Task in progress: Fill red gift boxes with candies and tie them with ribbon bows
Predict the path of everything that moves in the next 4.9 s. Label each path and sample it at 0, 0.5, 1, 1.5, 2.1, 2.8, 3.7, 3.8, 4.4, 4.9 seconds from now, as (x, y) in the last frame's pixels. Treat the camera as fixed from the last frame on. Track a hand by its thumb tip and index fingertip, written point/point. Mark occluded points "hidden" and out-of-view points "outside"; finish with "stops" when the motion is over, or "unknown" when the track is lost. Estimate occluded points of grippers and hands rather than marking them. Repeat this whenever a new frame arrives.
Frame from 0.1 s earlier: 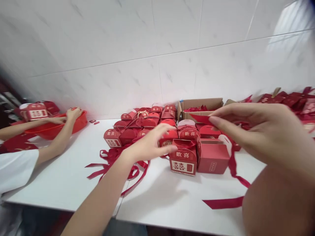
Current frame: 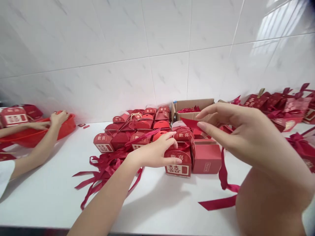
red double-happiness gift box: (178, 161) (167, 161) (164, 162) (166, 164) (163, 163) (164, 163) (165, 165) (166, 165) (164, 168) (168, 165)
red satin ribbon: (224, 174) (203, 167) (204, 175) (206, 173) (203, 171) (195, 174) (185, 171) (184, 171) (180, 175) (170, 157)
left hand: (182, 161)/(181, 152) (165, 152)/(160, 154) (137, 145)/(147, 138) (168, 153)/(174, 153) (167, 141)/(165, 147) (155, 152)/(150, 148) (153, 149)/(151, 152) (155, 149)/(150, 152) (156, 147)/(151, 150) (123, 109)/(124, 113)
right hand: (203, 125)/(200, 124) (189, 135)/(188, 139) (198, 159)/(194, 164) (191, 159)/(185, 163) (185, 156)/(183, 160) (168, 147)/(174, 154) (161, 150)/(168, 157) (161, 149)/(166, 157) (156, 149)/(161, 160) (187, 182)/(178, 190)

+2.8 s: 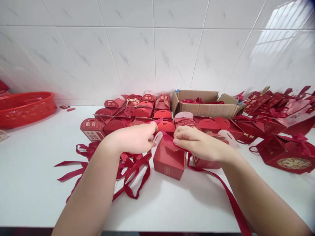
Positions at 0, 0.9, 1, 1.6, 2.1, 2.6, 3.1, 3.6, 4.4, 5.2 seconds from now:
red double-happiness gift box: (170, 158) (170, 160) (170, 160) (168, 163) (171, 159) (171, 152) (158, 154) (153, 156) (159, 161) (167, 162)
red satin ribbon: (209, 173) (195, 169) (195, 169) (190, 173) (181, 153) (173, 135) (149, 138) (153, 140) (166, 113) (169, 113)
left hand: (158, 145)/(152, 140) (157, 142)/(153, 145) (159, 142)/(153, 145) (161, 139)/(154, 142) (122, 86)/(124, 91) (107, 77)/(111, 83) (87, 68)/(87, 66) (102, 73)/(99, 68) (192, 88)/(184, 84) (163, 97)/(168, 106)
right hand: (175, 141)/(182, 149) (166, 143)/(173, 151) (165, 142)/(171, 151) (160, 142)/(166, 154) (193, 179)/(182, 186) (187, 170)/(187, 166) (203, 158)/(194, 166) (214, 93)/(201, 99) (188, 79)/(181, 106) (186, 112)/(181, 123)

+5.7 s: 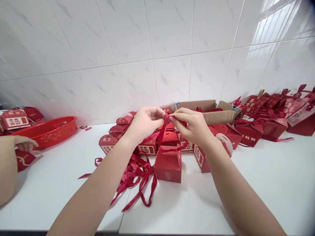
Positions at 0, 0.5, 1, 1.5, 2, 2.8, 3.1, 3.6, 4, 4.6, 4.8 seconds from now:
red double-happiness gift box: (168, 164) (167, 165) (170, 167) (168, 170) (167, 192) (165, 201) (165, 191) (179, 193) (208, 203) outside outside
red satin ribbon: (166, 120) (160, 133) (167, 158) (157, 169) (145, 192) (153, 192) (156, 186) (180, 185) (210, 194) outside outside
left hand: (169, 121)/(167, 119) (138, 125)/(135, 120) (124, 153)/(126, 145) (150, 155)/(153, 154) (161, 172)/(161, 185) (168, 169)/(174, 171) (150, 167)/(157, 169) (161, 175)/(166, 177) (179, 183)/(184, 170) (163, 198)/(164, 181) (138, 196)/(137, 185)
right hand: (173, 119)/(169, 126) (195, 120)/(192, 128) (232, 154)/(227, 139) (198, 169)/(188, 168) (185, 157)/(183, 164) (176, 178)/(177, 180) (191, 179)/(197, 182) (203, 184)/(208, 186) (222, 235)/(215, 186) (224, 144)/(217, 134) (213, 146)/(208, 143)

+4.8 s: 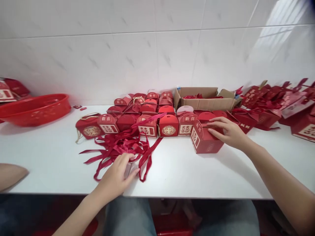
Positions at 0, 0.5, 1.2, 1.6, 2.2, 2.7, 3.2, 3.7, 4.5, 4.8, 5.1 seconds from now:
red double-happiness gift box: (207, 138) (186, 159) (191, 161) (187, 158) (187, 159) (180, 157) (185, 159) stops
red satin ribbon: (147, 157) (147, 157) (194, 159) (172, 154) (147, 152) (159, 187) (153, 169) (151, 177) (154, 180) stops
left hand: (138, 168)/(136, 160) (143, 156)/(144, 158) (183, 155)/(187, 155) (164, 147)/(166, 145) (156, 143)/(163, 141) (162, 165)/(171, 164) (157, 154)/(157, 161) (166, 145)/(159, 152) (167, 143)/(165, 149) (174, 142)/(170, 150) (173, 143)/(169, 151)
right hand: (210, 129)/(206, 127) (189, 153)/(186, 146) (193, 148)/(193, 130) (190, 158)/(183, 142) (177, 153)/(181, 142) (175, 157)/(163, 155) (195, 146)/(188, 136) (204, 141)/(200, 137) (198, 146)/(195, 144) (181, 148)/(180, 145) (181, 145)/(180, 148)

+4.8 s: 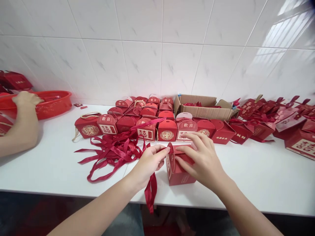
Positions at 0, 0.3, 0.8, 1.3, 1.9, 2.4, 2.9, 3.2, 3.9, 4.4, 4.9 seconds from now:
red satin ribbon: (151, 186) (151, 186) (152, 182) (153, 174) (158, 173) (160, 170) (162, 169) (164, 168) (198, 148) (178, 151) (190, 152)
left hand: (172, 147)/(168, 155) (172, 148)/(167, 156) (169, 147)/(165, 155) (170, 148)/(164, 154) (200, 137)/(198, 148) (195, 146)/(195, 155) (197, 146)/(193, 154) (199, 146)/(191, 153) (169, 167)/(164, 170) (118, 152)/(116, 157) unknown
right hand: (179, 153)/(178, 151) (179, 151)/(178, 154) (177, 147)/(175, 152) (180, 148)/(177, 152) (208, 142)/(205, 133) (204, 151)/(198, 146) (208, 149)/(200, 148) (206, 145)/(202, 154) (229, 103)/(223, 111) (266, 113)/(264, 120) (281, 110)/(273, 118)

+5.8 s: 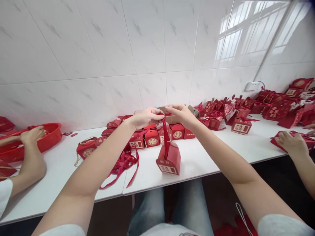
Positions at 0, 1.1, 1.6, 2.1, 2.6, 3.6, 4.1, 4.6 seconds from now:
red double-happiness gift box: (169, 159) (158, 143) (160, 141) (153, 141) (156, 141) (162, 143) (166, 150) (164, 147)
red satin ribbon: (166, 134) (150, 120) (153, 114) (151, 119) (151, 118) (157, 126) (161, 138) (159, 134)
left hand: (166, 118)/(166, 120) (147, 107)/(147, 112) (153, 104)/(152, 108) (155, 112)/(157, 112) (156, 116)/(157, 110) (150, 124)/(150, 127) (144, 141)/(144, 144) (156, 140)/(154, 133)
right hand: (167, 107)/(166, 114) (157, 124)/(155, 127) (155, 123)/(154, 122) (151, 124)/(151, 123) (153, 118)/(150, 121) (168, 125)/(169, 125) (180, 136)/(182, 140) (165, 142)/(164, 145)

